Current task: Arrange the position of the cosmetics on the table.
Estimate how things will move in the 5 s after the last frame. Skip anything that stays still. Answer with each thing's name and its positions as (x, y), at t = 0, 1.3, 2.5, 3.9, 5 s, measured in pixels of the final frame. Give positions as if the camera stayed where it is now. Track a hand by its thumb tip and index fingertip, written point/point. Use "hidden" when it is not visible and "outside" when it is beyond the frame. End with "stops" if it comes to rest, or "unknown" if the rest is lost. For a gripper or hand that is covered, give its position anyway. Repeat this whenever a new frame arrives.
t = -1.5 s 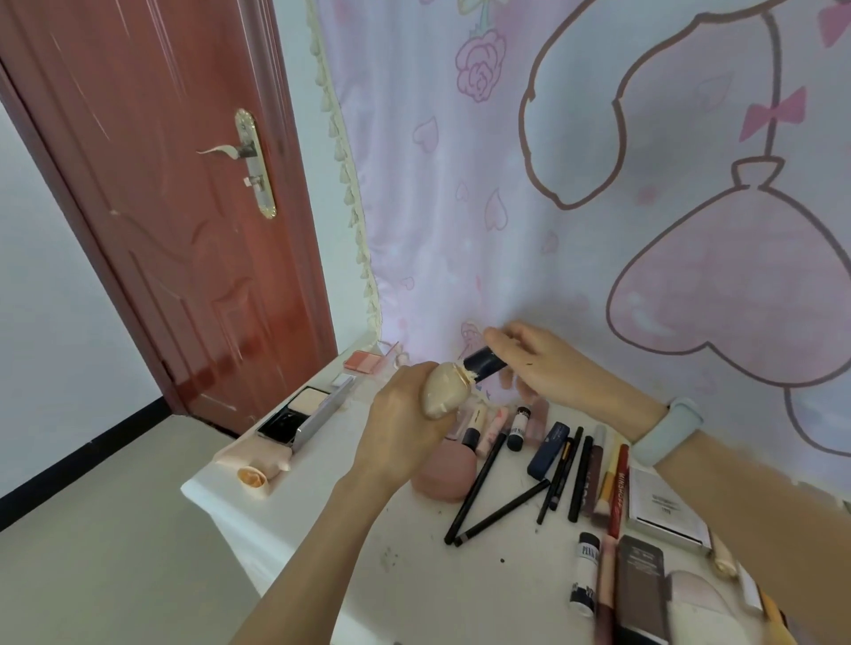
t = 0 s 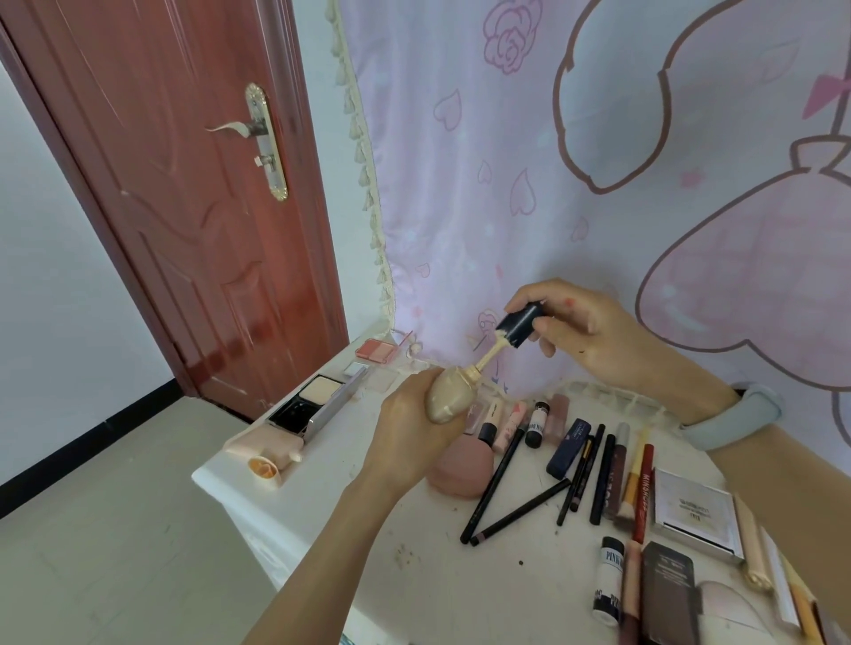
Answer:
beige foundation bottle: (451, 394) (405, 395) (414, 353) (427, 354) (427, 354)
black foundation cap with beige wand: (519, 326) (492, 340) (453, 337) (453, 367) (453, 367)
small round concealer pot: hidden hidden (431, 397) (423, 397) (472, 443)
round white concealer lid: hidden hidden (432, 392) (424, 392) (481, 440)
left hand: (469, 406)/(464, 379) (430, 394)/(421, 413) (428, 361)/(421, 368) (433, 400)/(403, 368) (499, 476)/(480, 413)
right hand: (533, 319)/(509, 308) (506, 347)/(485, 334) (447, 353)/(446, 342) (474, 379)/(470, 350) (473, 431)/(459, 429)

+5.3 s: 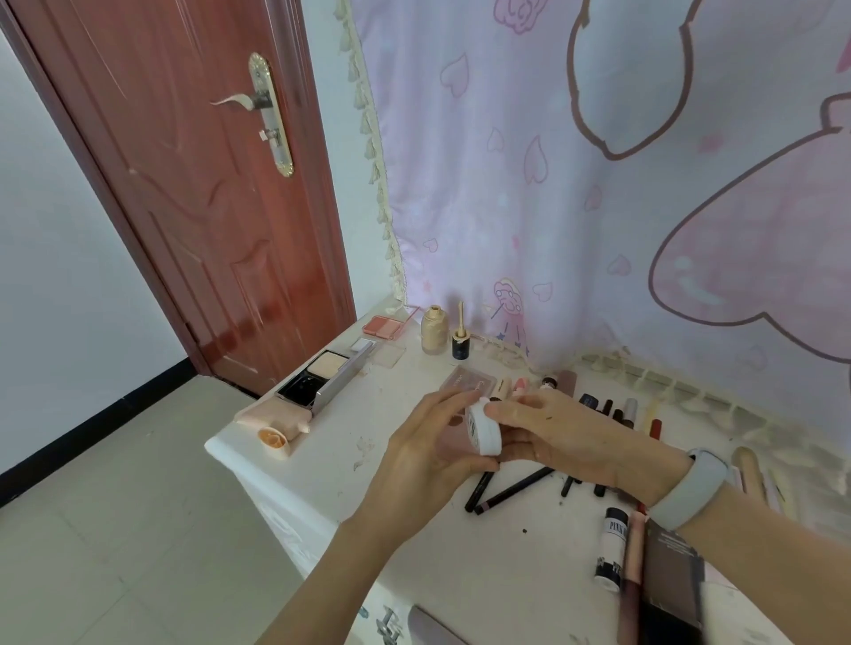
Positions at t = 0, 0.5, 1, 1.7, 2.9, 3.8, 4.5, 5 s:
small round concealer pot: (477, 428) (463, 416) (404, 387) (416, 365) (407, 362) stops
round white concealer lid: (488, 427) (473, 414) (499, 364) (475, 369) (447, 368) stops
clear-lidded eyeshadow palette: (465, 384) (465, 384) (465, 384) (465, 384) hidden (483, 360) (440, 338) (424, 364)
left hand: (498, 459)/(483, 388) (484, 446)/(465, 380) (426, 394)/(407, 369) (425, 367)/(399, 357) (411, 399)/(403, 384) (410, 393)/(409, 379) (413, 316)/(444, 309) (412, 333)/(441, 351)
right hand: (479, 410)/(461, 425) (465, 390)/(458, 424) (492, 366)/(487, 346) (472, 381)/(487, 369) (444, 378)/(459, 367) (480, 348)/(481, 338) (464, 329)/(463, 374) (444, 368)/(427, 351)

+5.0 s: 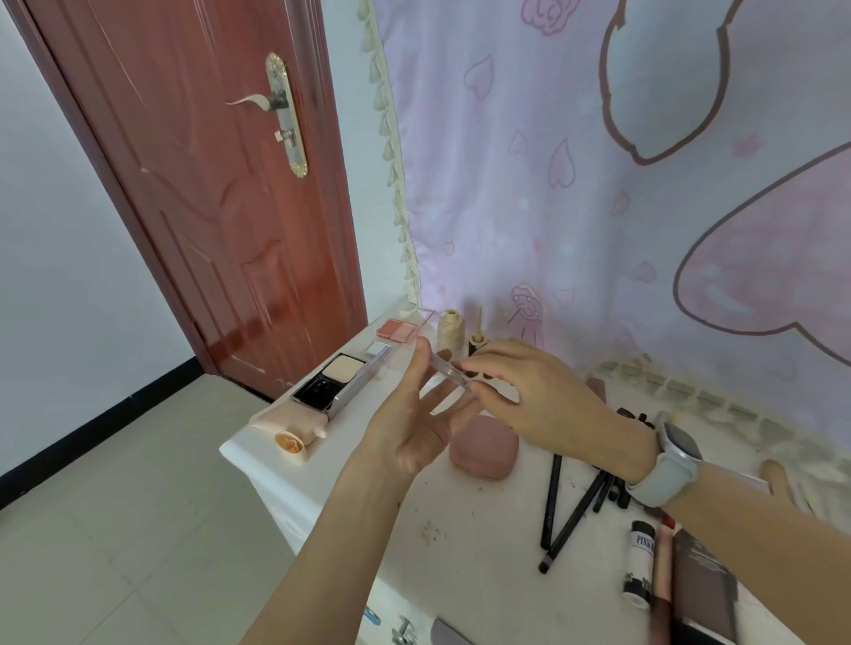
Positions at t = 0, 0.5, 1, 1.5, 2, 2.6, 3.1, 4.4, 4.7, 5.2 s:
clear-lidded eyeshadow palette: (452, 372) (455, 389) (434, 397) (404, 399) (399, 390) stops
pink cushion compact: (484, 448) (484, 448) (484, 448) (484, 448) (484, 448) (473, 436) (456, 413) (448, 421) (443, 434) (400, 431)
left hand: (436, 339)/(464, 358) (445, 359)/(471, 378) (399, 373)/(430, 399) (405, 411)/(402, 389) (411, 432)/(388, 394) (409, 436)/(405, 412) (421, 387)/(445, 383) (425, 382)/(472, 415) (436, 399)/(463, 434) (386, 424)/(369, 416)
right hand: (469, 376)/(450, 358) (467, 395)/(447, 374) (495, 382)/(488, 344) (449, 396)/(458, 368) (442, 404)/(455, 375) (456, 464)/(452, 393) (453, 441)/(440, 372) (477, 401)/(455, 396) (464, 404)/(479, 430) (456, 423)/(449, 427)

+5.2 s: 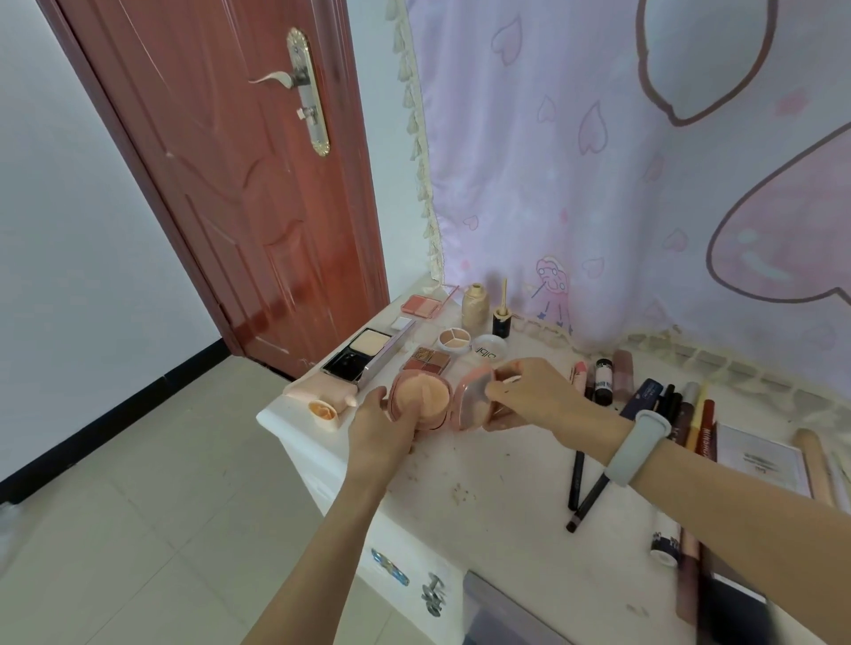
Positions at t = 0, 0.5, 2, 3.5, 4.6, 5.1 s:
pink cushion compact: (428, 399) (415, 408) (407, 399) stops
cream lip gloss tube: hidden hidden (577, 417) (550, 386) (558, 355) (558, 346)
black applicator cap of cream lip gloss: hidden (560, 396) (607, 408) (646, 337) (609, 379) (583, 355)
left hand: (414, 393)/(398, 386) (423, 434)/(407, 399) (569, 426)/(564, 400) (543, 392)/(562, 388) (556, 345)/(550, 360) (554, 348)/(551, 350)
right hand: (484, 392)/(477, 394) (451, 394)/(455, 382) (603, 386)/(582, 414) (629, 345)/(627, 334) (600, 391)/(593, 380) (575, 359)/(576, 362)

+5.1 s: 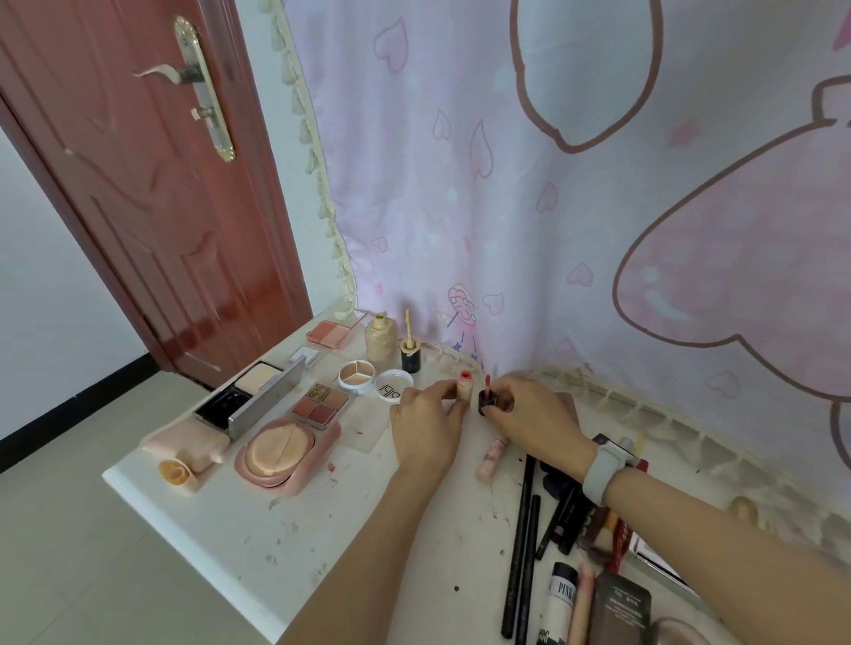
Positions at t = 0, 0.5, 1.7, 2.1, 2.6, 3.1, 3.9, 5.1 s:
pink lipstick: (496, 450) (507, 447) (493, 531) (487, 528) (494, 510) (485, 525) (553, 392) (480, 426)
pale pink lipstick cap: (487, 469) (483, 467) (453, 571) (456, 557) (458, 550) (462, 548) (426, 440) (452, 422)
left hand: (462, 388)/(461, 388) (471, 422)/(462, 404) (444, 479)/(455, 477) (442, 484)/(450, 485) (445, 492)/(462, 506) (477, 506)/(481, 506) (437, 423)/(439, 420) (449, 458)/(442, 419)
right hand: (484, 399)/(487, 402) (518, 409)/(501, 391) (499, 466)/(484, 455) (484, 486)/(478, 471) (498, 476)/(483, 469) (487, 499)/(489, 491) (534, 400)/(521, 383) (526, 407)/(531, 390)

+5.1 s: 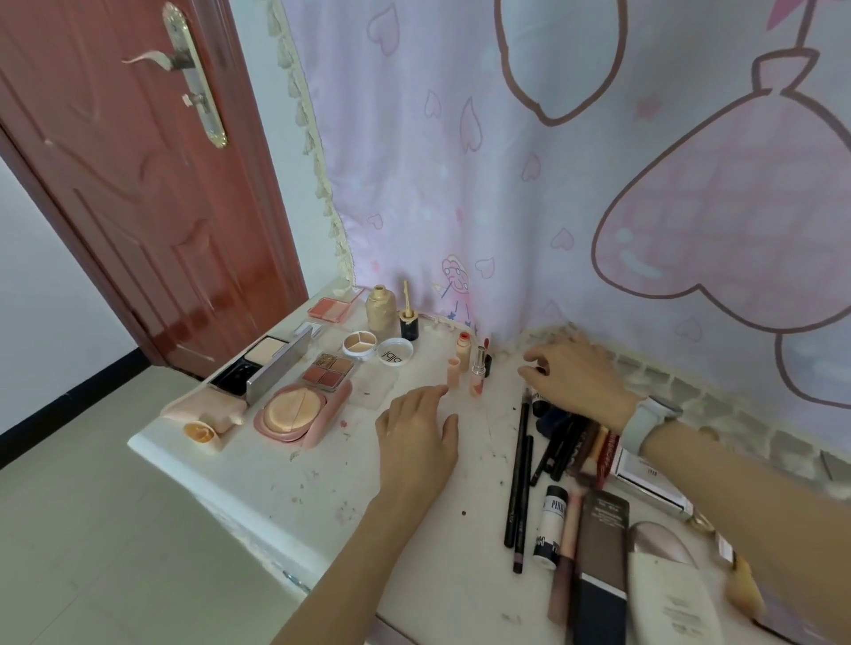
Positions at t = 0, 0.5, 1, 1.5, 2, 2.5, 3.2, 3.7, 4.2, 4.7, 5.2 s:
white lip tint tube with black lettering: hidden hidden (536, 366) (504, 398) (459, 438) (468, 441) (458, 445) (453, 449) (422, 402) (432, 390) (442, 387)
black applicator cap of white lip tint: hidden hidden hidden (541, 399) (486, 427) (485, 431) (482, 436) (484, 441) (501, 400) (470, 409) (471, 402)
left hand: (450, 409)/(442, 376) (462, 428)/(450, 400) (461, 427)/(451, 400) (487, 419)/(488, 402) (475, 445)/(476, 423) (466, 430)/(456, 443) (447, 419)/(440, 441) (447, 417)/(440, 444) (426, 404)/(431, 391) (435, 391)/(434, 380) (445, 382)/(444, 376)
right hand: (517, 362)/(521, 350) (520, 376)/(514, 352) (528, 366)/(514, 346) (524, 381)/(523, 379) (488, 392)/(481, 422) (476, 419)/(474, 421) (473, 435)/(462, 420) (468, 439)/(447, 417) (491, 406)/(487, 396) (461, 404)/(464, 394) (463, 397)/(474, 399)

